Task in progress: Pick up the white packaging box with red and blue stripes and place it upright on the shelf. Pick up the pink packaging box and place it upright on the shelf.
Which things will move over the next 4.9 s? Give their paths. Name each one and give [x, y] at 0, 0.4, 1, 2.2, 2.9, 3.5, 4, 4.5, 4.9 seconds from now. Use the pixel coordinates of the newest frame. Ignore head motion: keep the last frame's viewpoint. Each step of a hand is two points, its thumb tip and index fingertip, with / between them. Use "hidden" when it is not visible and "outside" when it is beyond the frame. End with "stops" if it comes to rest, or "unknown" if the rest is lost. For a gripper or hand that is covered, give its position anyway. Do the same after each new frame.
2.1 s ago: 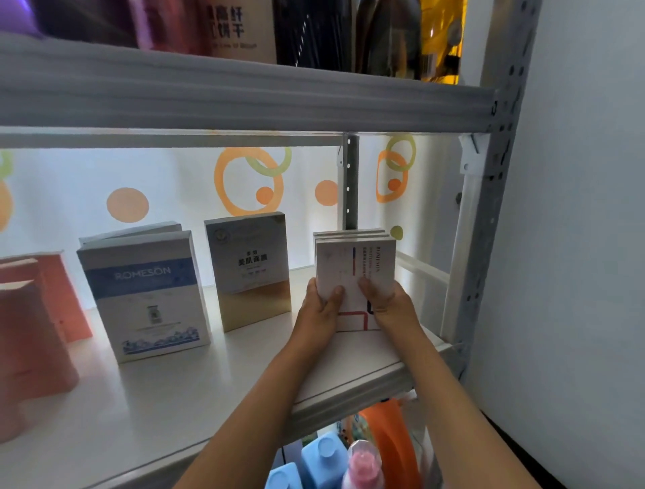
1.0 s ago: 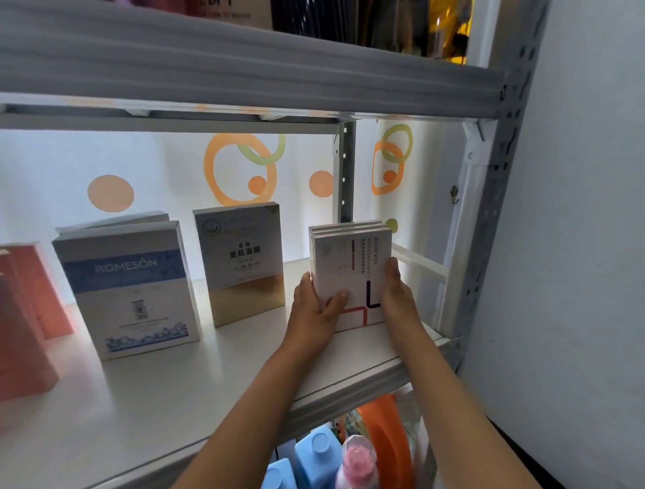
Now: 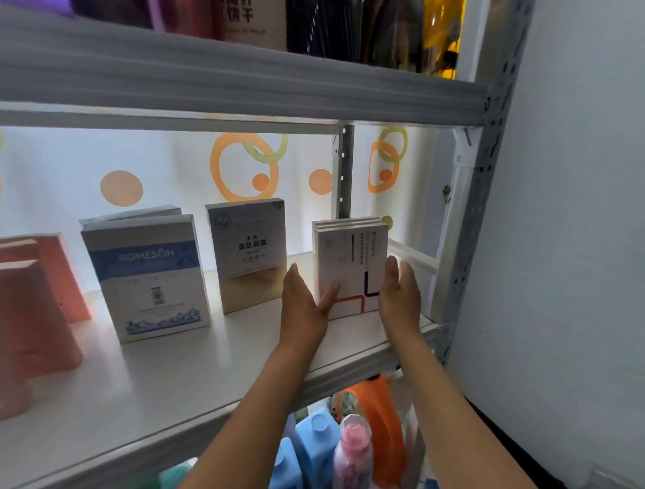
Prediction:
pink packaging box: [22, 252] [22, 252] [22, 252] [22, 252] outside outside outside outside outside
left hand: [338, 283]/[295, 262] [269, 311]/[240, 272] outside outside outside outside outside outside outside
right hand: [391, 254]/[389, 257] [299, 280]/[311, 265] [8, 295]/[15, 290] outside outside outside [13, 235]/[5, 244] [2, 214]/outside outside

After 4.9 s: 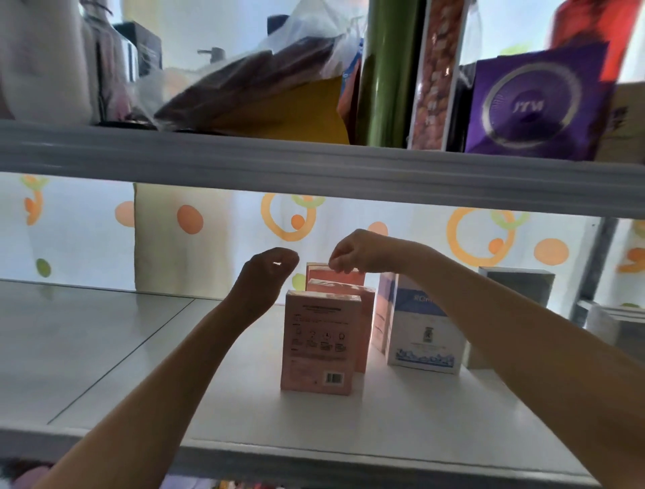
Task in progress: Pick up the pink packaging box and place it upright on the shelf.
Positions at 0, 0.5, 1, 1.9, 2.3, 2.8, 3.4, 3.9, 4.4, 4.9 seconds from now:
pink packaging box: [321, 343] [321, 343] [321, 343] [322, 347] [324, 333] [338, 323] [340, 343] [336, 327] [339, 315] [334, 309]
pink packaging box: [365, 323] [363, 316] [357, 313] [363, 332] [363, 332] [363, 332] [363, 332] [363, 332] [340, 273] [337, 270]
left hand: [295, 258]/[296, 257] [302, 306]/[310, 284] [296, 306]/[296, 286] [295, 306]/[294, 291] [293, 284]/[289, 264] [368, 368]/[331, 327] [324, 348]/[318, 337] [309, 339]/[308, 317] [321, 336]/[321, 294] [333, 323]/[326, 306]
right hand: [331, 263]/[331, 267] [346, 293]/[339, 292] [344, 280]/[338, 279] [319, 276]/[323, 287] [352, 296]/[352, 300] [352, 268]/[365, 278] [354, 347]/[355, 328] [356, 333]/[357, 315] [325, 336]/[349, 305] [320, 334]/[339, 308]

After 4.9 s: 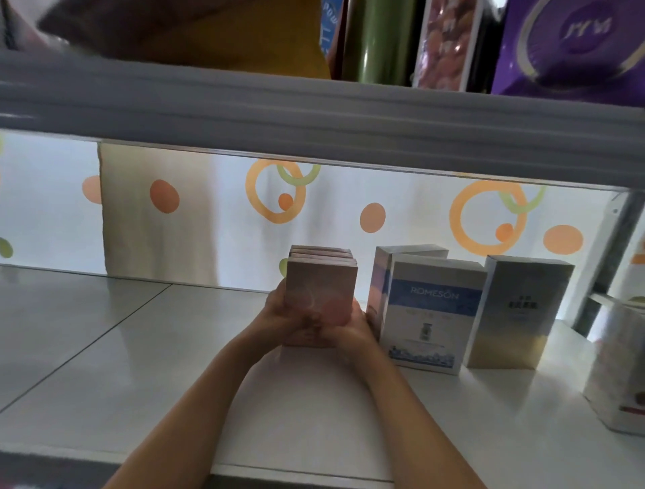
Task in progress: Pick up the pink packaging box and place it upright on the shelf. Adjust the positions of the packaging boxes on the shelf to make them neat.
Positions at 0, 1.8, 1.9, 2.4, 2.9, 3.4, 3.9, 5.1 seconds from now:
pink packaging box: [319, 302] [316, 356] [314, 356] [351, 355] stops
pink packaging box: [322, 257] [319, 290] [317, 289] [339, 291] stops
pink packaging box: [321, 252] [322, 285] [321, 283] [337, 282] stops
pair of white and blue ROMESON boxes: [430, 313] [430, 313] [430, 313] [430, 313] [430, 313] [430, 313] [429, 313] [416, 319]
left hand: [320, 317]/[312, 297] [318, 370]/[288, 326] [313, 349]/[278, 320] [359, 300]/[297, 243] [390, 321]/[343, 264] [470, 306]/[450, 252] [476, 310]/[431, 245] [453, 306]/[432, 281]
right hand: [305, 328]/[329, 298] [298, 381]/[337, 322] [310, 370]/[351, 331] [382, 392]/[398, 351] [418, 389]/[426, 354] [445, 348]/[480, 325] [426, 357]/[445, 337] [426, 354]/[445, 324]

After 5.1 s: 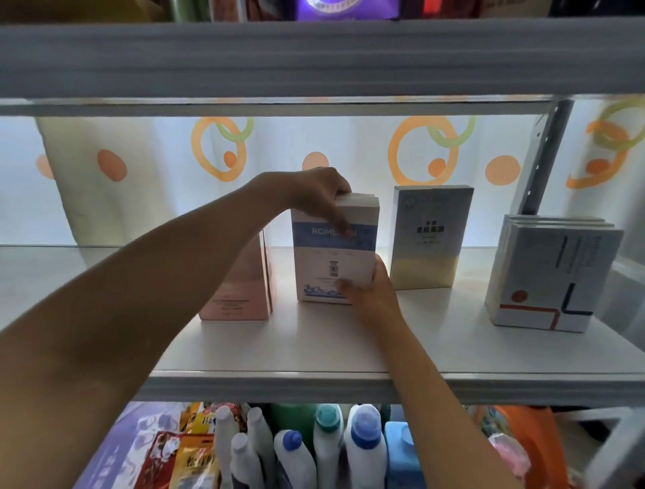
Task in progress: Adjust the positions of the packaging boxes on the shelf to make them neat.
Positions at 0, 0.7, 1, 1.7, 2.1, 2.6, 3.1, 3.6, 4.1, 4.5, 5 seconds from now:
silver and gold face mask box: [430, 237] [430, 237] [430, 237] [430, 237] [430, 237] [429, 239] [428, 239] [422, 248] [416, 252] stops
left hand: [351, 233]/[342, 214] [350, 243]/[334, 207] [355, 231]/[339, 198] [424, 232]/[415, 188] [429, 215]/[421, 160] [422, 194]/[410, 201] [435, 218]/[422, 200] [426, 228]/[419, 204] [424, 232]/[408, 216] [428, 231]/[414, 192] [447, 231]/[434, 167]
right hand: [338, 278]/[359, 252] [332, 281]/[346, 256] [328, 287]/[346, 260] [408, 282]/[415, 272] [424, 296]/[460, 276] [424, 281]/[457, 256] [419, 275]/[444, 255] [415, 277]/[434, 253] [420, 282]/[433, 263] [414, 288]/[428, 269] [421, 296]/[435, 285]

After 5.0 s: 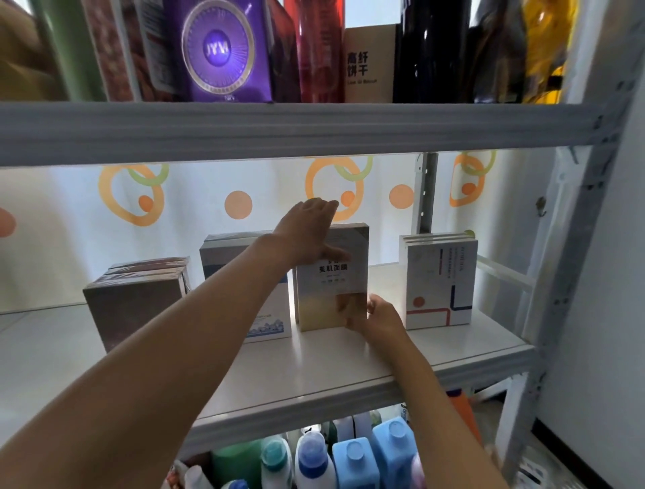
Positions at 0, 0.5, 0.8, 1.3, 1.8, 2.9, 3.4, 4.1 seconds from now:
stack of white boxes with red and blue stripes: [439, 281] [439, 281] [439, 281] [440, 279] [455, 295] [469, 309] [479, 319] [463, 313]
left hand: [352, 256]/[336, 203] [444, 244]/[430, 214] [453, 299]/[390, 258] [443, 286]/[406, 272] [447, 305]/[417, 293] [457, 327]/[420, 304] [452, 328]/[398, 293] [325, 248]/[308, 197]
right hand: [343, 316]/[355, 303] [454, 317]/[445, 309] [461, 303]/[485, 285] [454, 304]/[445, 282] [472, 322]/[458, 303] [484, 340]/[475, 313] [492, 310]/[523, 266] [352, 251]/[351, 208]

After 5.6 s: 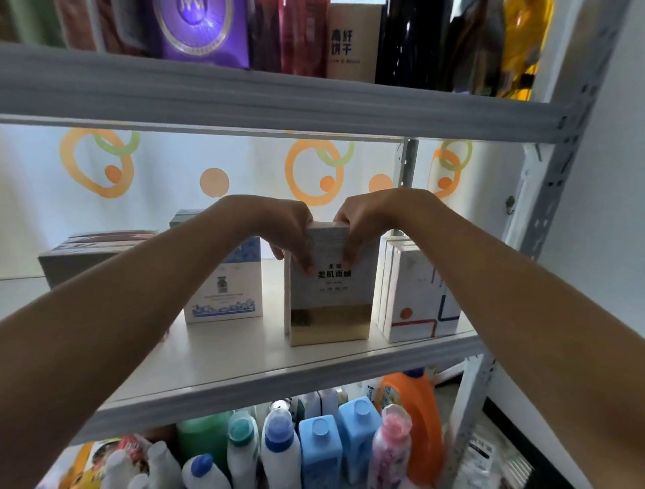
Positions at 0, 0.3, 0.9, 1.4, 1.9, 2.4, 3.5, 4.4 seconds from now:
left hand: [313, 270]/[311, 249] [326, 271]/[324, 244] [332, 256]/[329, 218] [332, 261]/[331, 224] [293, 257]/[285, 197] [210, 242]/[203, 187] [199, 243]/[199, 208] [205, 252]/[196, 241]
right hand: [344, 267]/[337, 250] [349, 269]/[343, 250] [344, 262]/[343, 241] [343, 263]/[340, 238] [286, 231]/[303, 187] [229, 236]/[230, 191] [216, 263]/[215, 226] [234, 269]/[227, 245]

